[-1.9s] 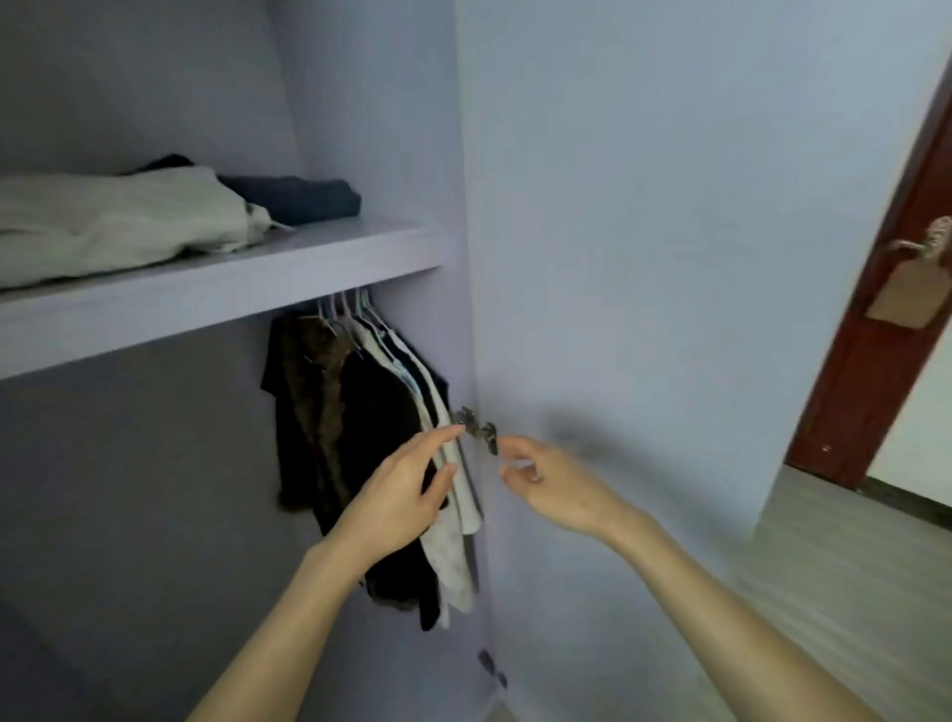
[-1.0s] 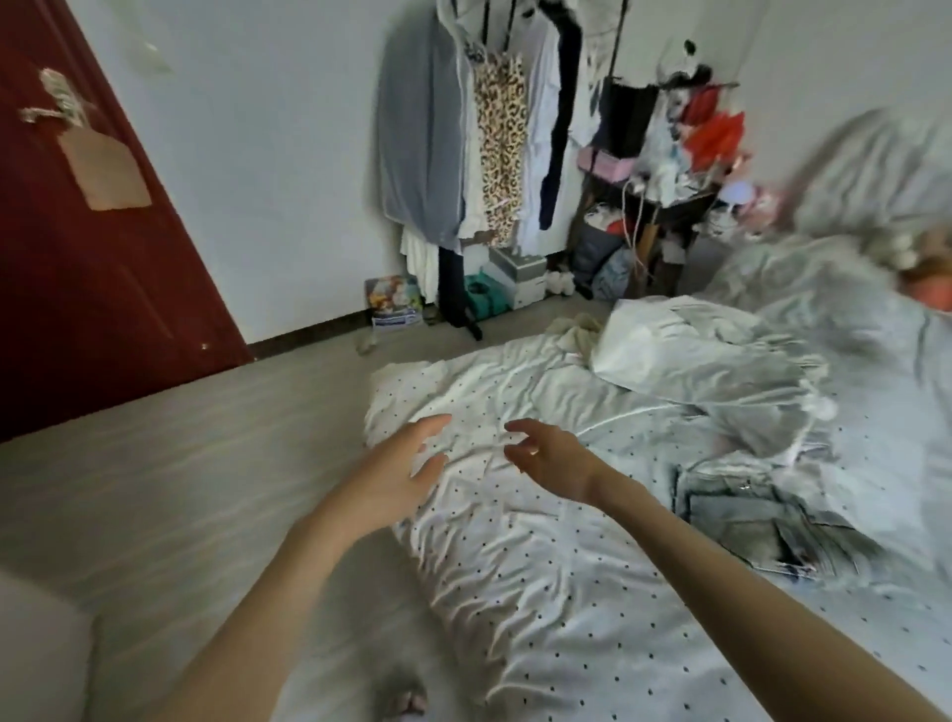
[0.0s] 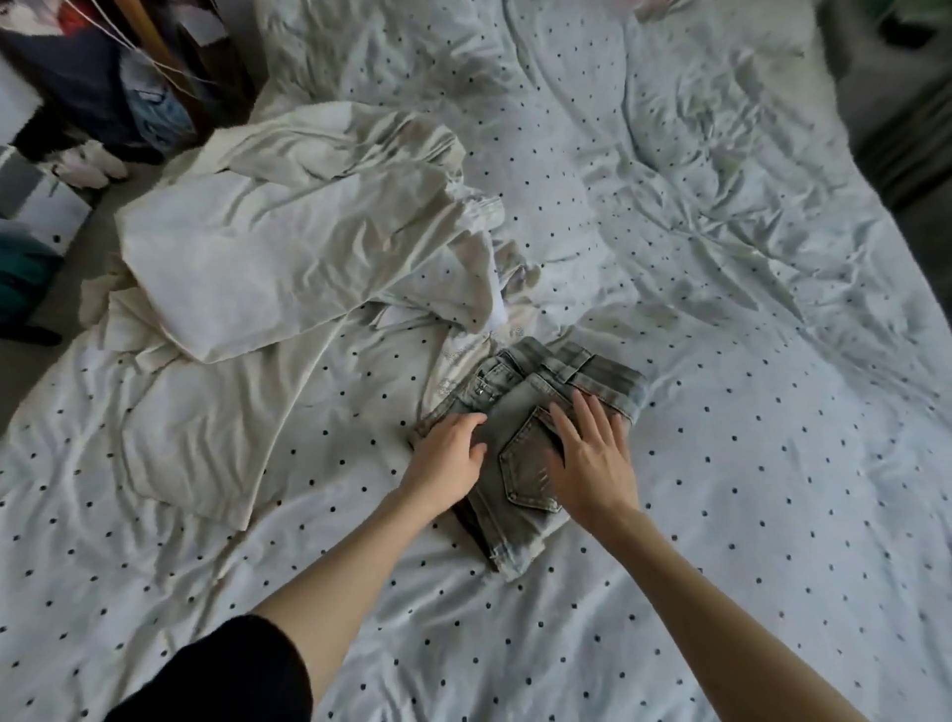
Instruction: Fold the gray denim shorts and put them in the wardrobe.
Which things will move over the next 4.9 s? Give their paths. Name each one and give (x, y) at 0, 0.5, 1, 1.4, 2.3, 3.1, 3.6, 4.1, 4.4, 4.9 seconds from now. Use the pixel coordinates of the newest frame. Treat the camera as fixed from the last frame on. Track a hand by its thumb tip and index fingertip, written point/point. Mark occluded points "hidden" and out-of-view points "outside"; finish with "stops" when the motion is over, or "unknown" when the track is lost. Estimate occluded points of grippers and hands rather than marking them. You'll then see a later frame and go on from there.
gray denim shorts: (533, 444) (512, 434) (510, 434) (513, 437) (520, 433) (522, 401) (537, 385) (539, 380) (540, 376) (852, 659)
left hand: (483, 437)/(481, 409) (450, 417)/(429, 425) (443, 439)/(415, 435) (443, 444)/(435, 446) (425, 432)/(477, 414) (472, 381)/(443, 388) (525, 396)/(532, 357) (491, 427)/(525, 391) (485, 406)/(518, 372) (772, 592)/(792, 593)
right hand: (547, 434)/(554, 391) (513, 452)/(526, 404) (531, 458)/(538, 416) (488, 523)/(513, 475) (535, 573)/(529, 487) (554, 466)/(569, 462) (598, 379)/(611, 400) (547, 431)/(552, 369) (569, 409)/(569, 389) (874, 717)/(896, 712)

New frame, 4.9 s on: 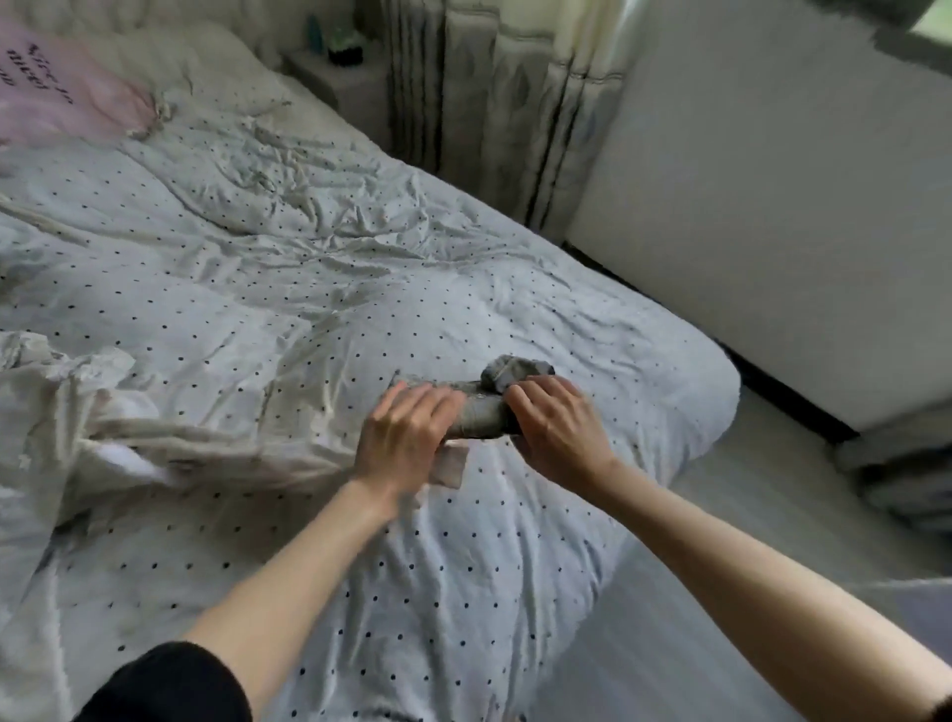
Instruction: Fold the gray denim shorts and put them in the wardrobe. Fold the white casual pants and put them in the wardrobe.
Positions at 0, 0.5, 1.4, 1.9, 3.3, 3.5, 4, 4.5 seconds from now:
gray denim shorts: (479, 408) outside hidden hidden hidden hidden hidden hidden
left hand: (432, 414)/(454, 405) outside unknown
right hand: (520, 422)/(522, 411) outside unknown

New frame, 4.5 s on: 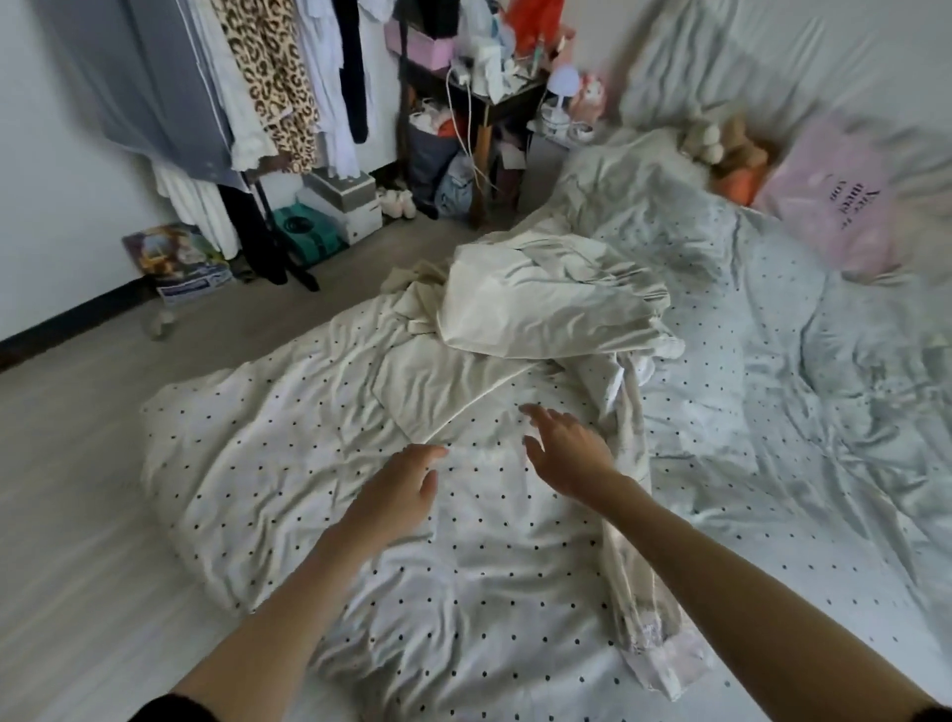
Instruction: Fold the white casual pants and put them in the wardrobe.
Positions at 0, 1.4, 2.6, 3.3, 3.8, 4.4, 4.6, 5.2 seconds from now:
white casual pants: (550, 301) (538, 305) (544, 483) (687, 479) (770, 482) (756, 354) (746, 341) outside
left hand: (431, 466)/(443, 443) (490, 391)/(500, 352) (515, 493)/(533, 496) (732, 514)/(801, 578) (839, 438)/(857, 439) (770, 206)/(789, 155) (752, 171)/(745, 147) unknown
right hand: (525, 432)/(520, 399) (585, 382)/(564, 355) (638, 518)/(636, 517) (816, 646)/(796, 615) outside outside outside unknown

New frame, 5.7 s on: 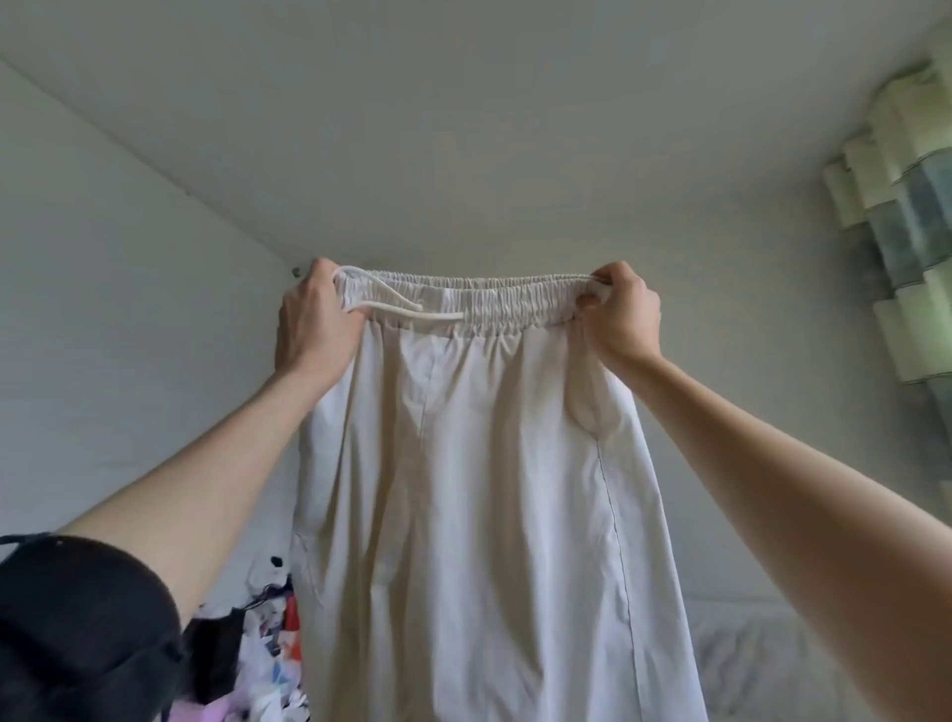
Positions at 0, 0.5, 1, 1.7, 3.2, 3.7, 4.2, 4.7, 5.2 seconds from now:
white casual pants: (483, 499) (162, 654) hidden outside outside hidden hidden hidden hidden
left hand: (363, 298)/(336, 284) (23, 376)/(5, 354) unknown
right hand: (595, 297)/(592, 279) (359, 402)/(364, 379) unknown

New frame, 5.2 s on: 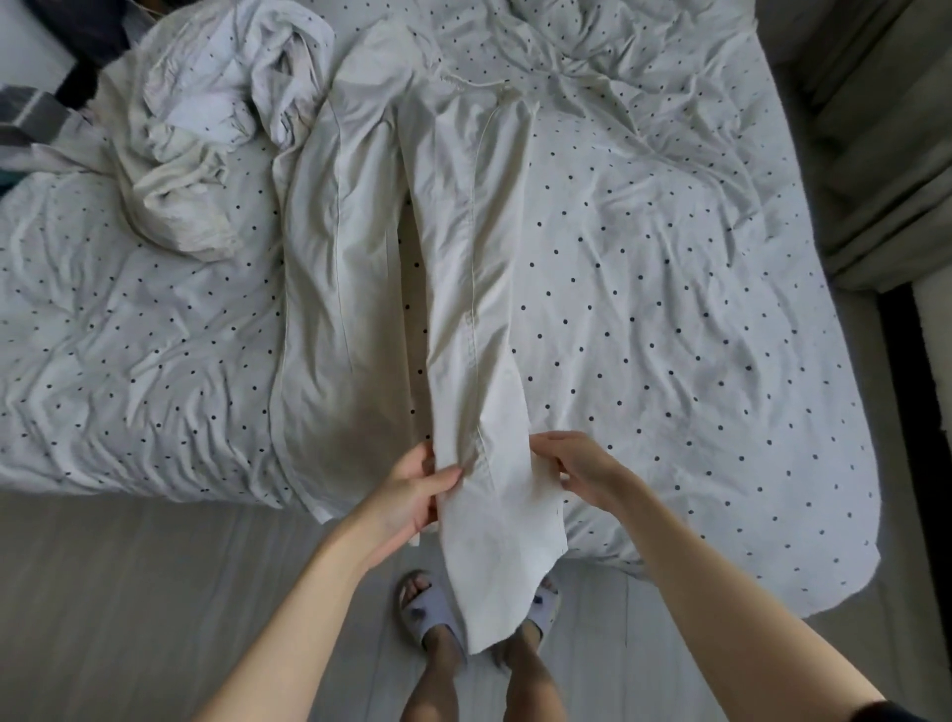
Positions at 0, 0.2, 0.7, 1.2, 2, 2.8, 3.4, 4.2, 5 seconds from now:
white casual pants: (416, 283) (427, 282) (490, 289) (466, 294) (400, 297) (398, 278) (448, 212) (431, 182) (418, 255)
left hand: (461, 470)/(467, 441) (445, 475)/(443, 472) (511, 506)/(510, 512) (402, 516)/(408, 506) (280, 434)/(257, 445) (293, 253)/(291, 238) (442, 127)/(442, 119) (337, 149)/(330, 144) (288, 315)/(275, 322)
right hand: (522, 443)/(517, 453) (566, 449)/(569, 453) (668, 482)/(688, 502) (564, 476)/(569, 460) (397, 436)/(410, 458) (457, 231)/(467, 228) (530, 116)/(534, 133) (452, 121)/(461, 115) (360, 317)/(374, 271)

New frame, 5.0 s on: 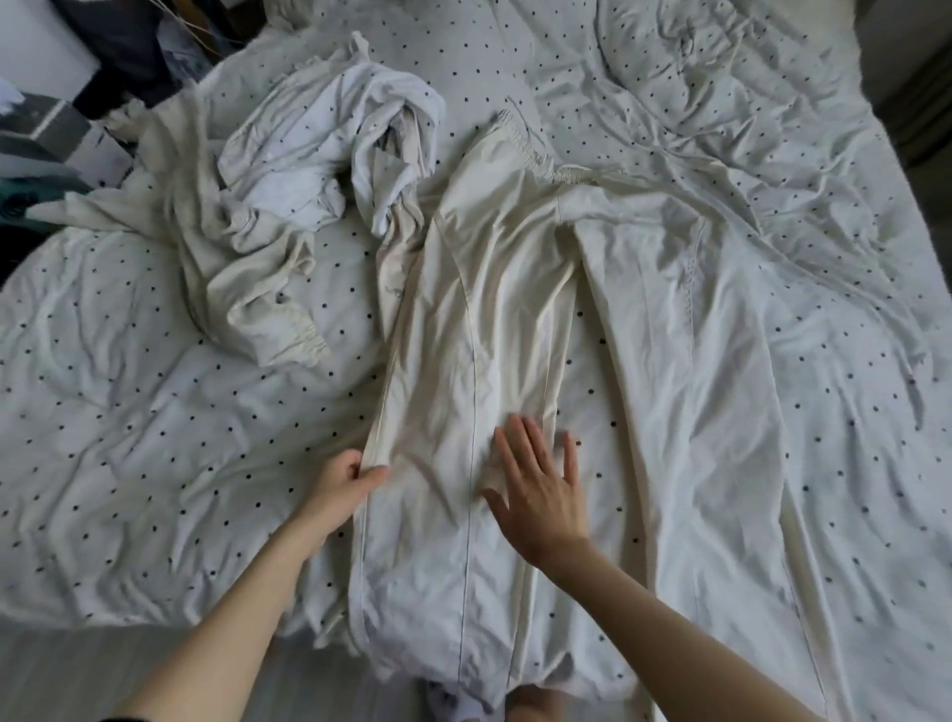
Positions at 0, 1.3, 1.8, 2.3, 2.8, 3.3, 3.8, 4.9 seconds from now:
white casual pants: (550, 402) (715, 484) (710, 480) (708, 510) (692, 499) (708, 490) (657, 382) (648, 275)
left hand: (387, 468)/(375, 481) (782, 642)/(776, 607) (770, 708)/(806, 658) outside (695, 637)/(682, 591) (634, 455)/(634, 413) (536, 296)/(534, 275) (576, 160)/(565, 157)
right hand: (482, 485)/(498, 422) (852, 620)/(827, 623) (786, 606)/(785, 611) (830, 649)/(825, 663) (816, 634)/(810, 641) (715, 429)/(718, 408) (628, 257)/(629, 271) (681, 152)/(672, 157)

